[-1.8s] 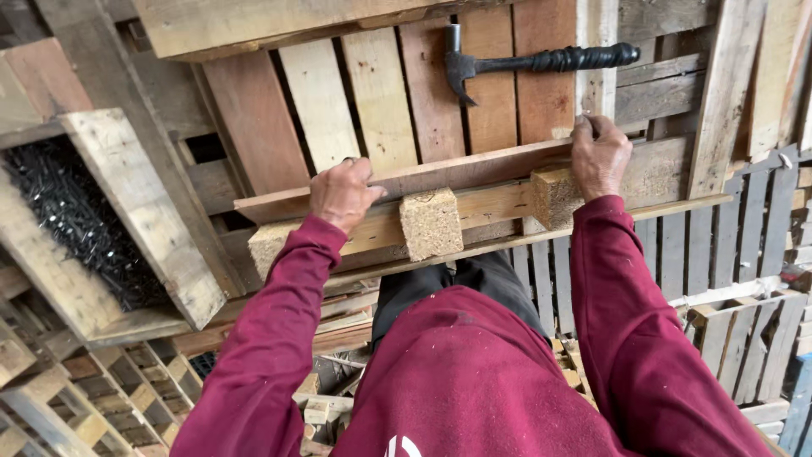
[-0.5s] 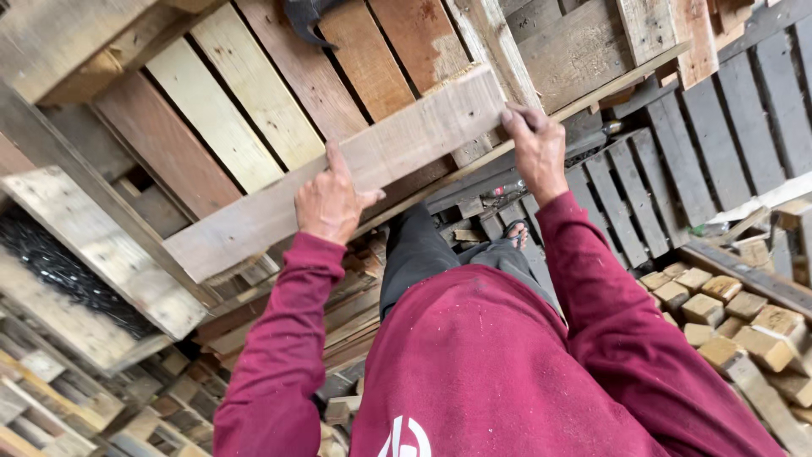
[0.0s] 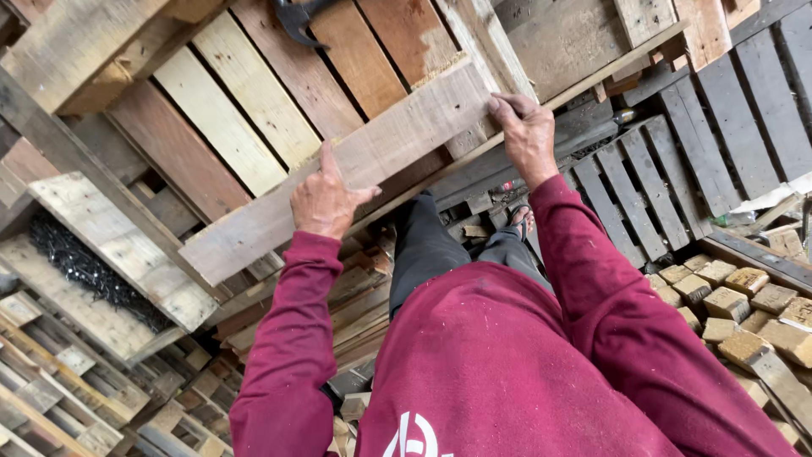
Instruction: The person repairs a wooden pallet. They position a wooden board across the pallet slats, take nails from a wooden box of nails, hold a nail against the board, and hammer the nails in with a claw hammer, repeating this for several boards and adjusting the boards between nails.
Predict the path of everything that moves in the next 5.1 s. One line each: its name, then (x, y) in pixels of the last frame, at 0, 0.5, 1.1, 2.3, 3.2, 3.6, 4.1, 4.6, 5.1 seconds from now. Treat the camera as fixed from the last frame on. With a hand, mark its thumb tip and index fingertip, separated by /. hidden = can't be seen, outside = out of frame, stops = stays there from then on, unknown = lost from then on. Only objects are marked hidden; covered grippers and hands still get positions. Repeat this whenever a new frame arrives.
pale pinkish wooden board: (345, 170) (338, 171) (355, 186) (335, 172) stops
claw hammer with black handle: (302, 15) (302, 15) (302, 15) outside (599, 207) (529, 181) (515, 177) (523, 167) (548, 160)
handful of nails: hidden (367, 160) (387, 132) (397, 171) (493, 265) (417, 122) (444, 103) (454, 98) (462, 95)
left hand: (381, 193)/(320, 140) (353, 126)/(369, 138) (377, 103)/(382, 89) (374, 135)/(390, 153) (495, 261)/(488, 265) (430, 86)/(429, 90) (468, 94)/(461, 88) (476, 95)/(475, 84) (471, 91)/(475, 80)
right hand: (493, 103)/(493, 94) (494, 101)/(493, 94) (506, 106)/(510, 96) (523, 9)/(544, 10) (577, 251)/(580, 254) (516, 230)/(520, 233) (511, 222)/(516, 231) (523, 214)/(520, 225) (544, 209)/(539, 222)

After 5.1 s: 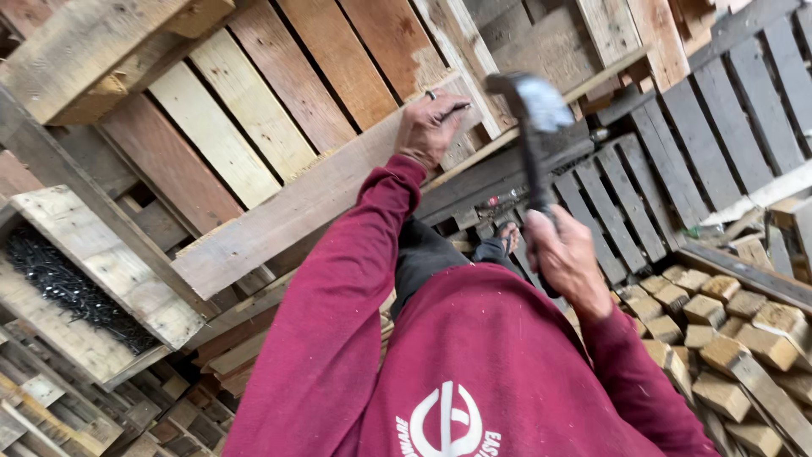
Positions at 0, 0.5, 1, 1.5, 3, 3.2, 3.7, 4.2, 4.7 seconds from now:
claw hammer with black handle: (534, 168) (602, 120) (678, 119) (537, 122) (509, 164) (490, 164) (490, 156) stops
handful of nails: (450, 112) (406, 89) (404, 84) hidden (425, 102) (426, 108) (373, 98) (371, 94) (373, 91)
left hand: (460, 108)/(463, 98) (410, 79)/(413, 71) (404, 78)/(407, 65) (394, 63)/(401, 52) (437, 100)/(433, 92) (438, 106)/(436, 96) (371, 97)/(357, 75) (373, 84)/(359, 71) (378, 74)/(376, 71)
right hand: (531, 215)/(526, 228) (580, 199)/(561, 210) (633, 184)/(612, 201) (539, 184)/(539, 197) (509, 211)/(508, 225) (500, 203)/(501, 215) (515, 185)/(518, 199) (517, 173)/(519, 195) (506, 185)/(513, 205)

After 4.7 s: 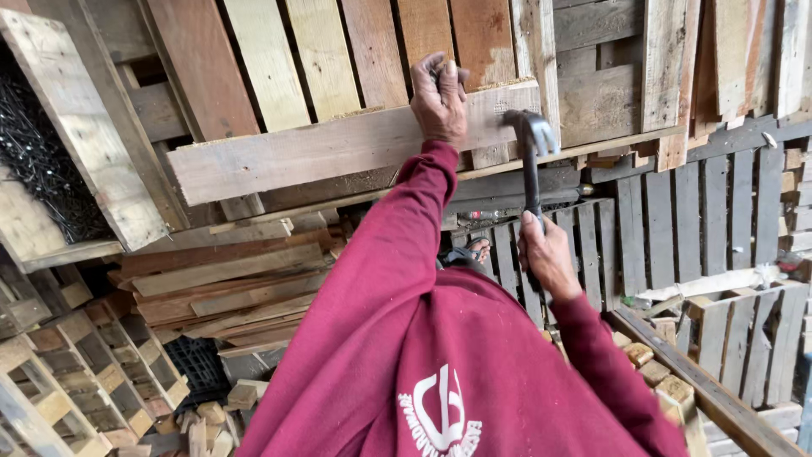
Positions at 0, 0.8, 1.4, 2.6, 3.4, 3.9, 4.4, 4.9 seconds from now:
pale pinkish wooden board: (357, 142) (357, 142) (338, 126) (312, 134) (310, 137) (287, 141) stops
claw hammer with black handle: (530, 180) (406, 145) (378, 156) (292, 52) (324, 120) (374, 149) (358, 141) (340, 132)
handful of nails: (439, 76) (301, 192) (235, 156) (207, 144) (207, 150) (198, 143) (202, 144) (197, 153)
left hand: (452, 63)/(449, 59) (278, 175)/(289, 173) (242, 145)/(239, 140) (193, 121)/(209, 141) (195, 122)/(218, 147) (170, 124)/(179, 131) (185, 133)/(195, 133) (171, 143)/(173, 136)
right hand: (531, 209)/(527, 230) (416, 192)/(423, 194) (396, 193)/(412, 197) (334, 108)/(347, 142) (348, 135)/(357, 169) (342, 175)/(337, 162) (370, 174)/(347, 156) (323, 167)/(307, 151)

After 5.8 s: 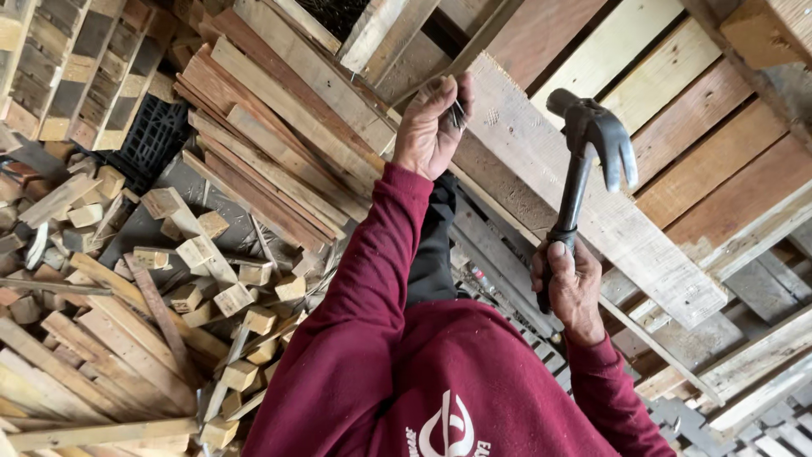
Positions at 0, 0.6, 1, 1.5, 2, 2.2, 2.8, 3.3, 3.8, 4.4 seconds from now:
claw hammer with black handle: (575, 190) (542, 193) (558, 198) (606, 157) (759, 238) (580, 114) outside (810, 132) (525, 175) (629, 319)
handful of nails: (457, 113) (450, 85) (460, 87) (474, 93) (439, 40) (432, 47) (436, 42) (432, 33) (425, 41) (551, 186)
left hand: (445, 84)/(452, 79) (455, 82)/(464, 75) (478, 77)/(474, 73) (489, 84)/(492, 76) (441, 25)/(437, 24) (438, 32)/(428, 33) (432, 20)/(430, 13) (437, 20)/(431, 12) (430, 15)/(430, 21) (573, 197)/(569, 193)
right hand: (557, 242)/(542, 245) (529, 235)/(523, 244) (542, 239)/(536, 248) (566, 220)/(550, 222) (599, 213)/(586, 190) (579, 160)/(572, 178) (751, 164)/(689, 151) (741, 168)/(688, 142) (526, 207)/(523, 210) (591, 340)/(576, 349)

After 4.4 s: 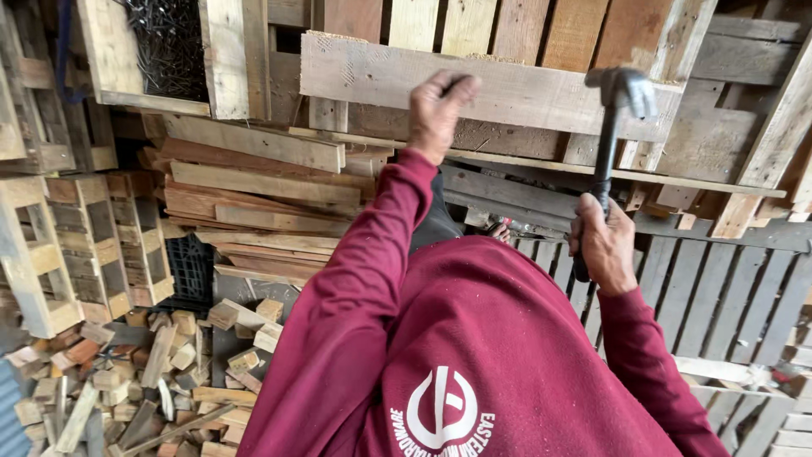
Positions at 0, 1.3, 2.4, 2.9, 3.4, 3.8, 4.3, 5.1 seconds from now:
claw hammer with black handle: (606, 155) (573, 154) (561, 140) (552, 148) (552, 148) (542, 168) (543, 151) (715, 209)
handful of nails: (450, 86) (496, 90) outside (454, 16) (435, 90) (469, 90) (471, 99) (414, 33)
left hand: (474, 82)/(472, 81) (512, 90)/(511, 79) outside outside (461, 81)/(445, 66) (485, 91)/(484, 82) (484, 92)/(486, 81) (412, 13)/(413, 0)
right hand: (583, 197)/(579, 214) (550, 200)/(550, 209) (565, 168)/(564, 194) (557, 185)/(552, 202) (550, 192)/(543, 209) (541, 200)/(537, 213) (551, 197)/(542, 211) (594, 195)/(564, 193)

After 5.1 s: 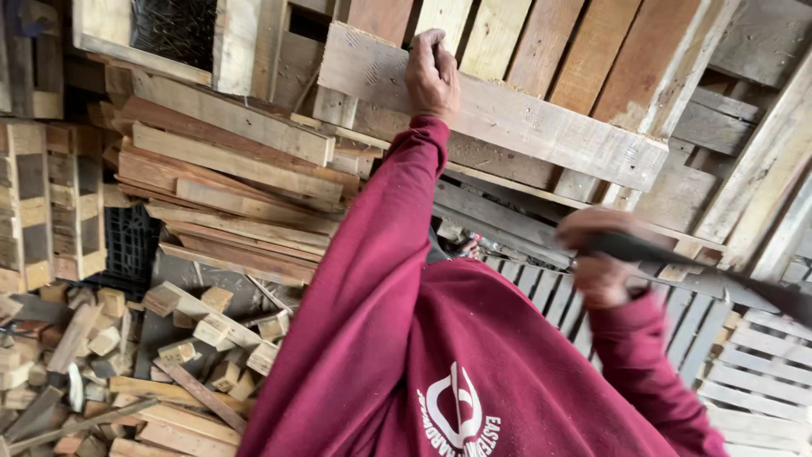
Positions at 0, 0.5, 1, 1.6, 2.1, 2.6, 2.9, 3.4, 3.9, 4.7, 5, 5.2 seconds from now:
pale pinkish wooden board: (495, 112) (495, 112) (495, 112) (495, 112) (495, 112) (495, 112) (487, 143) (495, 160) (465, 189) (419, 8) outside outside
claw hammer with black handle: (698, 269) (756, 274) (643, 235) (496, 124) outside outside stops
handful of nails: (435, 53) (434, 56) (437, 50) (420, 49) outside hidden hidden hidden hidden hidden hidden hidden
wooden pallet with multicoloured slats: (527, 36) (527, 36) (527, 36) (527, 36) (527, 36) (527, 36) outside outside outside outside outside outside
left hand: (437, 34)/(441, 23) (437, 37)/(438, 31) (442, 36)/(444, 25) (405, 26)/(409, 25) outside outside (410, 142)/(408, 169) (419, 157)/(416, 180) (381, 155)/(380, 159) outside outside outside
right hand: (592, 239)/(560, 232) (632, 255)/(607, 248) (575, 249)/(563, 237) (506, 163)/(508, 184) outside (491, 22)/(494, 19) outside outside (669, 6)/(648, 35) outside/(677, 13) outside outside

